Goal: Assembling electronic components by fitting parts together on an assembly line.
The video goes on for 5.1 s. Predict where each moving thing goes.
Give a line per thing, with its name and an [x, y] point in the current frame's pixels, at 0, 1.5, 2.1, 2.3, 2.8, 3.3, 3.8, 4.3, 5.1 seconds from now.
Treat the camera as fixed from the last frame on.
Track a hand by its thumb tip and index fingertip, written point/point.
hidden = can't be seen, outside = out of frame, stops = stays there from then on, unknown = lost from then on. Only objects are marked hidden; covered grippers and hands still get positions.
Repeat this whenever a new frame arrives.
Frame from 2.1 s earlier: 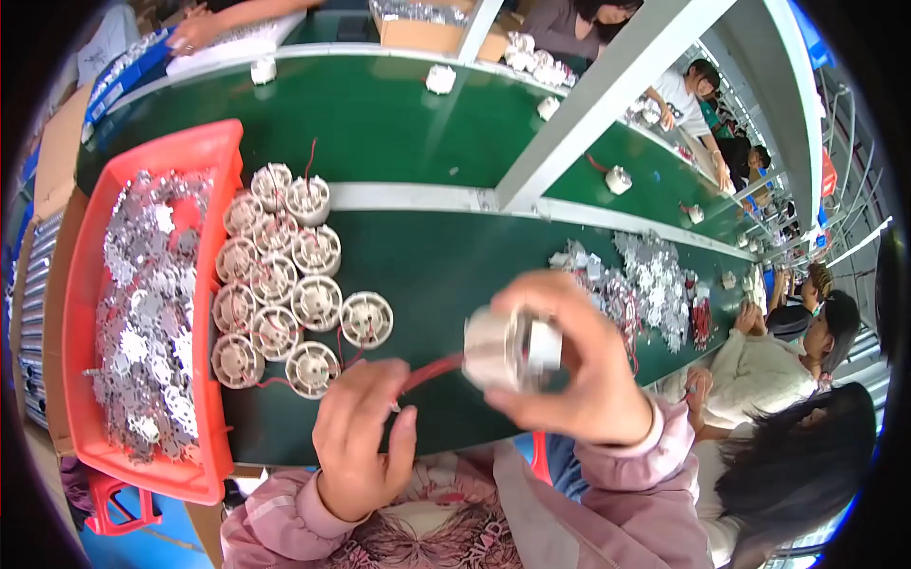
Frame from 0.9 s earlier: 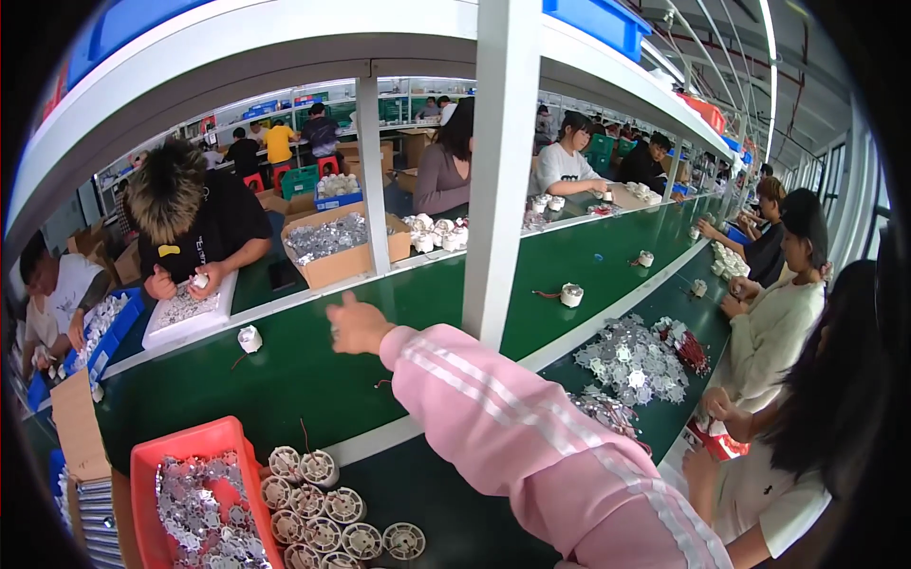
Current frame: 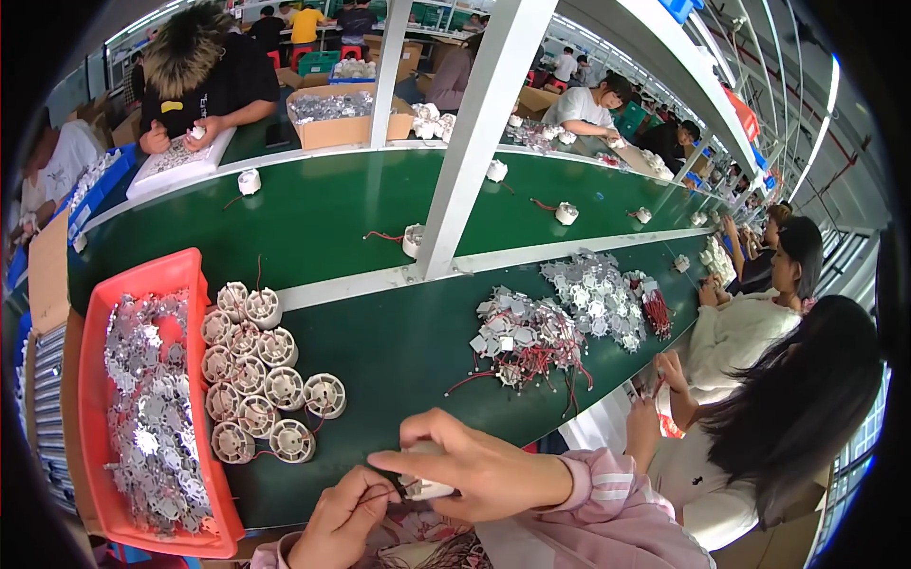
white round housing with wires: [424, 471] [430, 419] stops
silver square module with wires: hidden hidden [482, 346] [484, 356] [483, 358] [466, 388] [439, 446] [431, 444] [452, 416]
left hand: [379, 493]/[386, 496] [370, 445]/[366, 463] [373, 456]/[364, 421] [368, 457]/[361, 425] [372, 460]/[371, 436] [415, 436]/[412, 382] [428, 453]/[434, 456] [421, 461]/[423, 452] [400, 441]/[408, 412]
right hand: [433, 503]/[386, 467] [420, 435]/[425, 388] [496, 354]/[484, 333] [498, 357]/[486, 338] [497, 357]/[489, 347] [473, 398]/[469, 369] [453, 444]/[443, 418] [440, 468]/[434, 433] [461, 437]/[439, 403]

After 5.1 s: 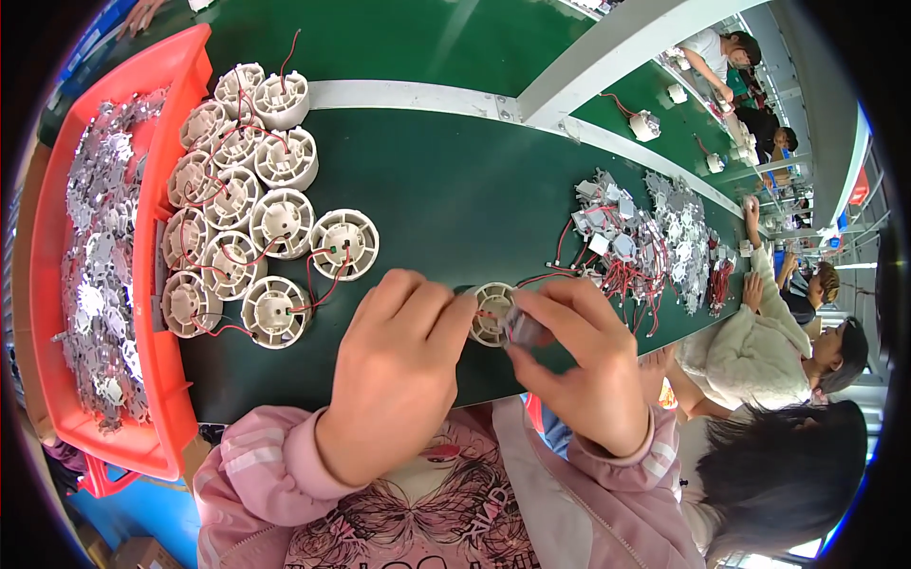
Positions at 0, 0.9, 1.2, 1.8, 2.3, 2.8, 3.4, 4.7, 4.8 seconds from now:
white round housing with wires: [492, 314] [488, 344] [493, 344] [494, 345] [498, 347] [492, 352] [509, 392] [488, 429] [488, 427]
silver square module with wires: [524, 327] [505, 345] [499, 346] [497, 347] [500, 339] [492, 358] [549, 384] [503, 434] [507, 433]
left hand: [440, 343]/[469, 307] [493, 375]/[478, 305] [491, 375]/[475, 306] [487, 374]/[475, 303] [486, 378]/[472, 305] [482, 381]/[471, 303] [425, 396]/[412, 407] [473, 439]/[520, 407] [469, 443]/[511, 407]
right hand: [522, 358]/[516, 306] [511, 371]/[500, 319] [507, 364]/[494, 318] [501, 351]/[485, 306] [490, 348]/[484, 304] [492, 347]/[483, 310] [496, 445]/[490, 343] [550, 473]/[446, 324] [548, 468]/[425, 345]

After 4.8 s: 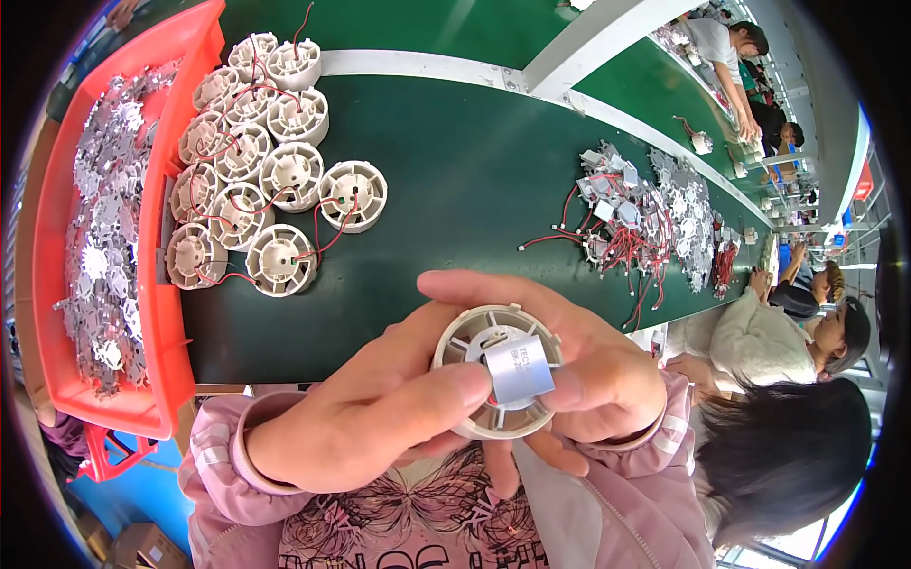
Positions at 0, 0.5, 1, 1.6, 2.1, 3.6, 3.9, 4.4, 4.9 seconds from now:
white round housing with wires: [497, 371] [493, 360] [499, 30] [640, 83] stops
white round housing with wires: [352, 195] [352, 195] [352, 195] [351, 199] [461, 293] [508, 280] [508, 280] [508, 280] [504, 293]
silver square module with wires: [518, 368] [510, 356] [520, 8] hidden hidden hidden hidden hidden hidden
silver square module with wires: hidden hidden hidden hidden hidden [511, 298] [498, 323] [533, 293] [522, 298]
left hand: [479, 370]/[520, 349] [468, 354]/[489, 306] [376, 260]/[337, 193] [384, 285]/[389, 250] [422, 305]/[431, 284] [511, 300]/[517, 253] [469, 305]/[490, 277] [485, 349]/[476, 293] [499, 344]/[491, 263]
right hand: [565, 395]/[433, 286] [537, 379]/[445, 287] [482, 24]/outside [416, 220]/[375, 188] [475, 331]/[468, 278] [513, 354]/[540, 297] [483, 349]/[512, 289] [526, 323]/[530, 266] [522, 328]/[518, 273]

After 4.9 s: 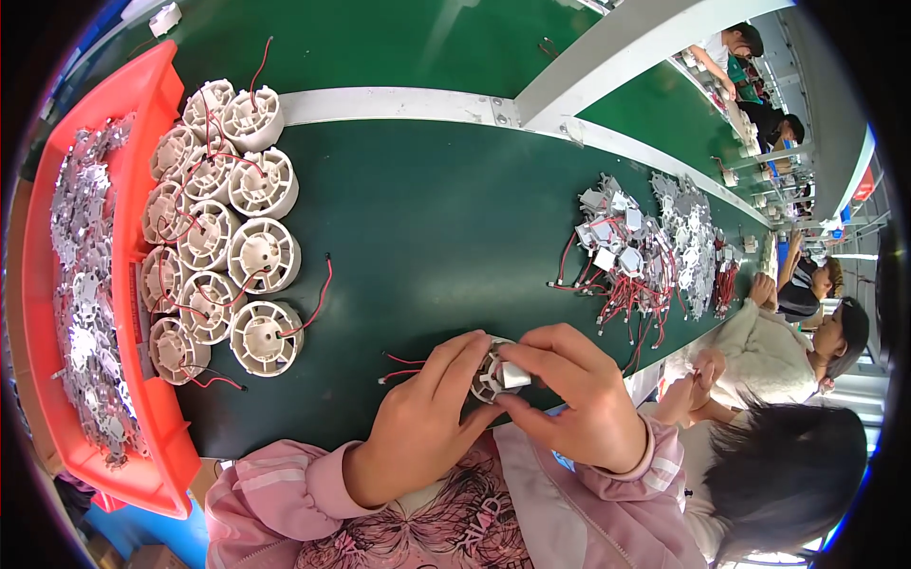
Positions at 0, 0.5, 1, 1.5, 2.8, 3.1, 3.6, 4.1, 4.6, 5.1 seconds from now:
white round housing with wires: [495, 370] [495, 373] [492, 376] [487, 393] [499, 514] [499, 504] [492, 501] [454, 476] [508, 451] [476, 55]
silver square module with wires: [514, 373] [508, 380] [504, 390] [516, 386] [495, 482] [509, 468] [511, 468] [489, 451] [552, 415] [474, 46]
left hand: [492, 411]/[481, 335] [492, 406]/[481, 340] [491, 412]/[477, 344] [435, 399]/[439, 379] [470, 505]/[495, 446] [476, 492]/[496, 446] [478, 492]/[492, 448] [464, 469]/[451, 415] [427, 442]/[428, 424] [374, 361]/[387, 342]
right hand: [515, 399]/[510, 351] [513, 391]/[509, 341] [499, 382]/[482, 345] [484, 419]/[472, 347] [522, 518]/[466, 358] [538, 510]/[435, 399] [538, 502]/[427, 397] [483, 483]/[454, 370] [494, 465]/[494, 381] [460, 65]/[476, 30]

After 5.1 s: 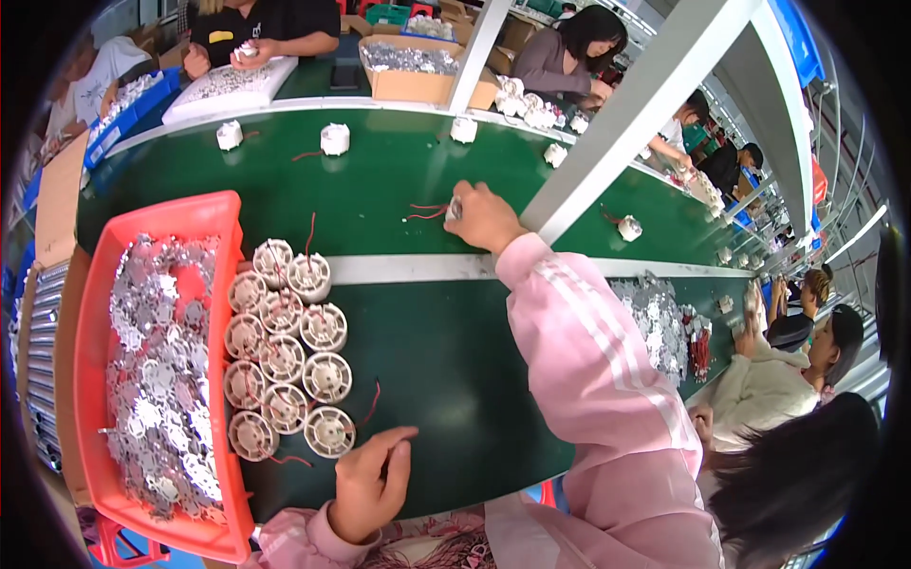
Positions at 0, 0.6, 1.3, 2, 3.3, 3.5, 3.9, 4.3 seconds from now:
white round housing with wires: [458, 212] hidden hidden hidden [576, 255] stops
white round housing with wires: [335, 138] [342, 141] [443, 145] [419, 348] stops
white round housing with wires: [464, 129] [464, 129] [470, 148] [475, 166] [433, 453] [443, 451] stops
silver square module with wires: hidden hidden hidden hidden hidden hidden [584, 327] [587, 347]
left hand: [404, 446]/[412, 433] [402, 475]/[410, 460] [403, 477]/[411, 465] [410, 464]/[417, 454] [436, 470]/[432, 423] [450, 474]/[444, 426] [457, 483]/[459, 450] [455, 496]/[476, 465]
right hand: [447, 226]/[456, 193] [337, 146]/[343, 127] [441, 150]/[454, 138] [450, 143]/[455, 114] [547, 404]/[542, 388] [593, 348]/[593, 326] [583, 336]/[583, 315] [584, 347]/[586, 332]

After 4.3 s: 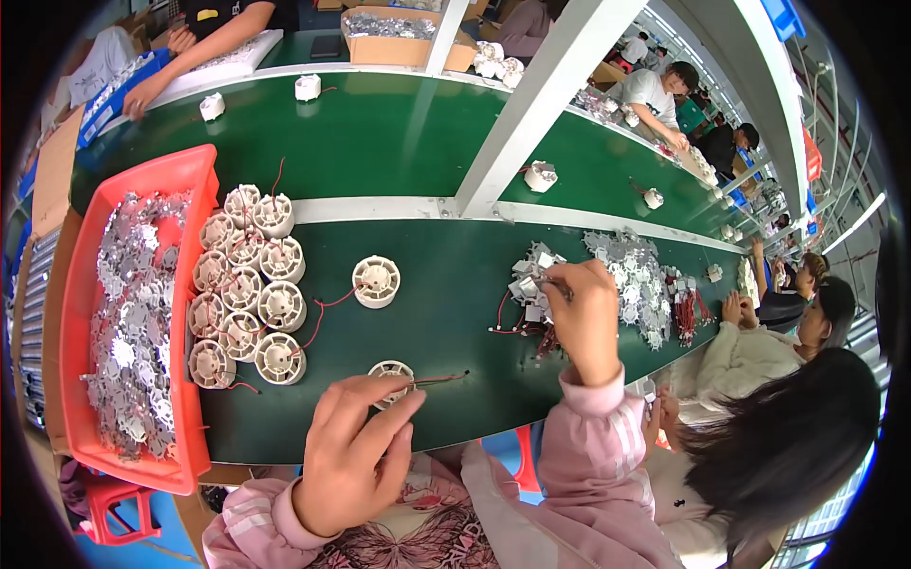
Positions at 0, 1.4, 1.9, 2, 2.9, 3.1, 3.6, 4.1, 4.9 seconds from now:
white round housing with wires: [390, 384] [390, 384] [392, 418] [396, 402] [391, 403] [382, 389] [399, 410] stops
silver square module with wires: [555, 289] [441, 462] [431, 473] [411, 473] [409, 397] [408, 401] [405, 411] [425, 408] [416, 410]
left hand: [397, 429]/[415, 392] [410, 463]/[421, 444] [387, 377]/[379, 376] [368, 382]/[355, 389] [314, 414]/[294, 400] [394, 454]/[371, 404] [405, 443]/[382, 380] [420, 435]/[388, 379] [419, 441]/[387, 381]
right hand: [553, 289]/[554, 273] [453, 484]/[439, 440] [447, 493]/[423, 453] [429, 487]/[404, 450] [421, 418]/[394, 381] [419, 420]/[392, 383] [417, 436]/[387, 394] [440, 425]/[415, 395] [427, 416]/[408, 386]

